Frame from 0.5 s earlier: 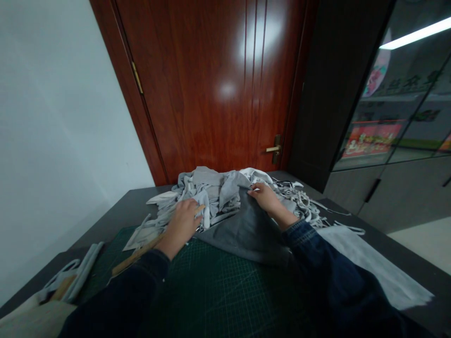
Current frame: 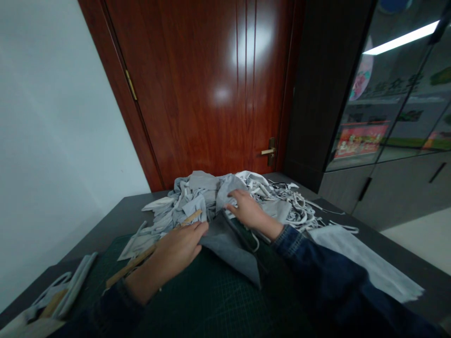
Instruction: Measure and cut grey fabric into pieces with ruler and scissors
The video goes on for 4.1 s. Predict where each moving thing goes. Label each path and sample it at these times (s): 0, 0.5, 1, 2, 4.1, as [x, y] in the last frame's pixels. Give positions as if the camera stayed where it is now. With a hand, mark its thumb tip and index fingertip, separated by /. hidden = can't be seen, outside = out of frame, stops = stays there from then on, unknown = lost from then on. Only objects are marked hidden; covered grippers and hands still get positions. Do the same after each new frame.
dark grey fabric piece: [234, 247] [227, 243] [207, 195] [209, 196] [213, 308]
left hand: [196, 246]/[205, 240] [202, 200]/[202, 196] [188, 182]/[185, 177] [182, 181]/[177, 178] outside
right hand: [224, 209]/[225, 203] [215, 207]/[212, 201] [229, 178]/[221, 170] [215, 180]/[220, 182] outside/[269, 337]

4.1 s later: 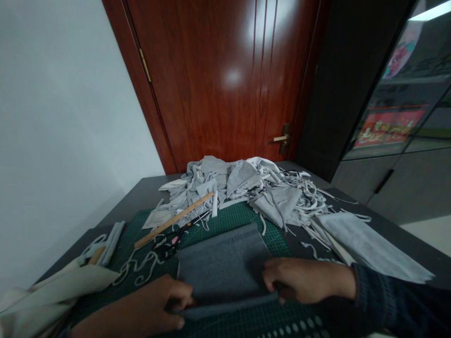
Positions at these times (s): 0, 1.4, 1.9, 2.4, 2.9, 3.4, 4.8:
dark grey fabric piece: [224, 269] [224, 239] [236, 269] [225, 261] [224, 254] [234, 273] [227, 253]
left hand: [179, 318]/[176, 310] [204, 234]/[207, 234] [214, 266]/[227, 261] [205, 257]/[209, 251] [203, 244]/[209, 242] [213, 262]/[225, 252] [198, 236]/[203, 232]
right hand: [283, 300]/[272, 296] [242, 228]/[235, 224] [250, 255]/[241, 251] [243, 247]/[235, 239] [237, 229]/[231, 225] [243, 246]/[238, 240] [244, 217]/[241, 215]

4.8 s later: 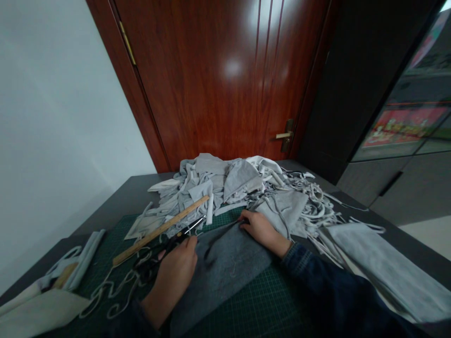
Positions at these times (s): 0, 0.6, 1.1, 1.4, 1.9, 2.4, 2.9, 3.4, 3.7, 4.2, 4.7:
dark grey fabric piece: [223, 269] [217, 270] [219, 274] [220, 272] [217, 273] [217, 240] [221, 247] [223, 243] [220, 248] [223, 244] [223, 233]
left hand: [189, 251]/[196, 244] [182, 252]/[184, 252] [181, 256]/[186, 257] [184, 258]/[196, 259] [175, 251]/[174, 256] [172, 236]/[160, 239] [174, 239]/[181, 239] [167, 245]/[167, 249] [175, 250]/[162, 253] [173, 243]/[165, 243] [171, 218]/[165, 219]
right hand: [243, 226]/[240, 223] [245, 225]/[244, 225] [249, 231]/[243, 231] [248, 228]/[246, 226] [258, 231]/[259, 232] [261, 214]/[268, 211] [266, 208]/[271, 205] [270, 213]/[273, 210] [269, 216]/[274, 211] [273, 215]/[277, 211] [271, 206]/[276, 206]

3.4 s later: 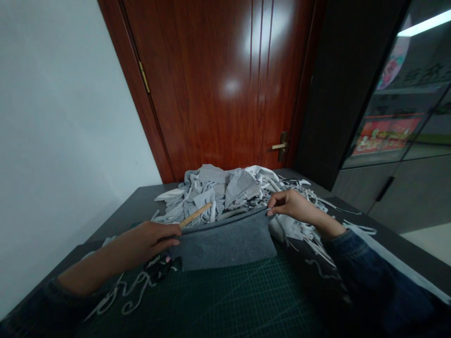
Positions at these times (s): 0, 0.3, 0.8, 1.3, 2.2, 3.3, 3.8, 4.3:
dark grey fabric piece: [225, 241] [223, 246] [226, 243] [225, 233] [222, 236] [225, 236] [219, 256] [222, 247]
left hand: [177, 243]/[177, 248] [183, 248]/[172, 251] [182, 242]/[175, 242] [180, 220]/[175, 222] [183, 209]/[182, 208] [179, 265]/[181, 267] [183, 306]/[202, 296] [217, 277]/[227, 272]
right hand: [266, 215]/[269, 212] [265, 217]/[270, 213] [268, 217]/[273, 213] [267, 208]/[272, 209] [263, 203]/[261, 204] [268, 248]/[265, 249] [243, 261]/[234, 269] [237, 272]/[235, 270]

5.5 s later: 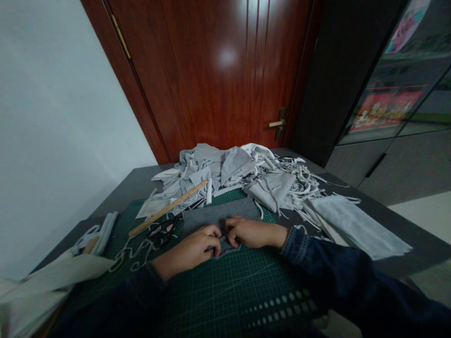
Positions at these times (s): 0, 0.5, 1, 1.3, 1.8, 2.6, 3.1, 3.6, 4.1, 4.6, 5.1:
dark grey fabric piece: [218, 221] [218, 224] [220, 225] [220, 225] [221, 226] [223, 226] [223, 227] [223, 228] [223, 228] [222, 229] [218, 216]
left hand: [210, 253]/[218, 260] [214, 260]/[220, 263] [213, 258]/[218, 261] [211, 259]/[216, 260] [211, 255]/[215, 259] [207, 255]/[212, 259] [209, 258]/[211, 260] [208, 259]/[214, 263] [204, 263]/[211, 262] [201, 260]/[213, 259] [193, 204]/[197, 208]
right hand: [235, 242]/[237, 250] [238, 244]/[234, 248] [243, 240]/[238, 244] [244, 246]/[244, 251] [245, 245]/[246, 251] [248, 252]/[248, 253] [247, 252]/[247, 253] [247, 253]/[246, 254] [247, 251]/[246, 254] [243, 250]/[241, 249] [252, 209]/[242, 208]

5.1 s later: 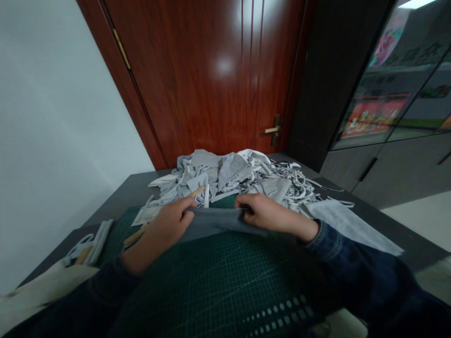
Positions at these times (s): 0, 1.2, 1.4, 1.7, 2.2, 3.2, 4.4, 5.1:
dark grey fabric piece: [216, 223] [222, 251] [221, 248] [221, 238] [217, 237] [219, 195] [222, 233] [225, 233]
left hand: [190, 211]/[195, 214] [198, 227]/[197, 228] [196, 222]/[200, 220] [206, 212]/[205, 206] [223, 199]/[222, 205] [200, 188]/[200, 178] [211, 232]/[220, 212] [207, 224]/[204, 216]
right hand: [249, 215]/[239, 214] [251, 231]/[241, 219] [250, 227]/[248, 225] [237, 216]/[235, 212] [226, 215]/[218, 210] [237, 213]/[231, 196] [223, 240]/[225, 217] [236, 226]/[238, 215]

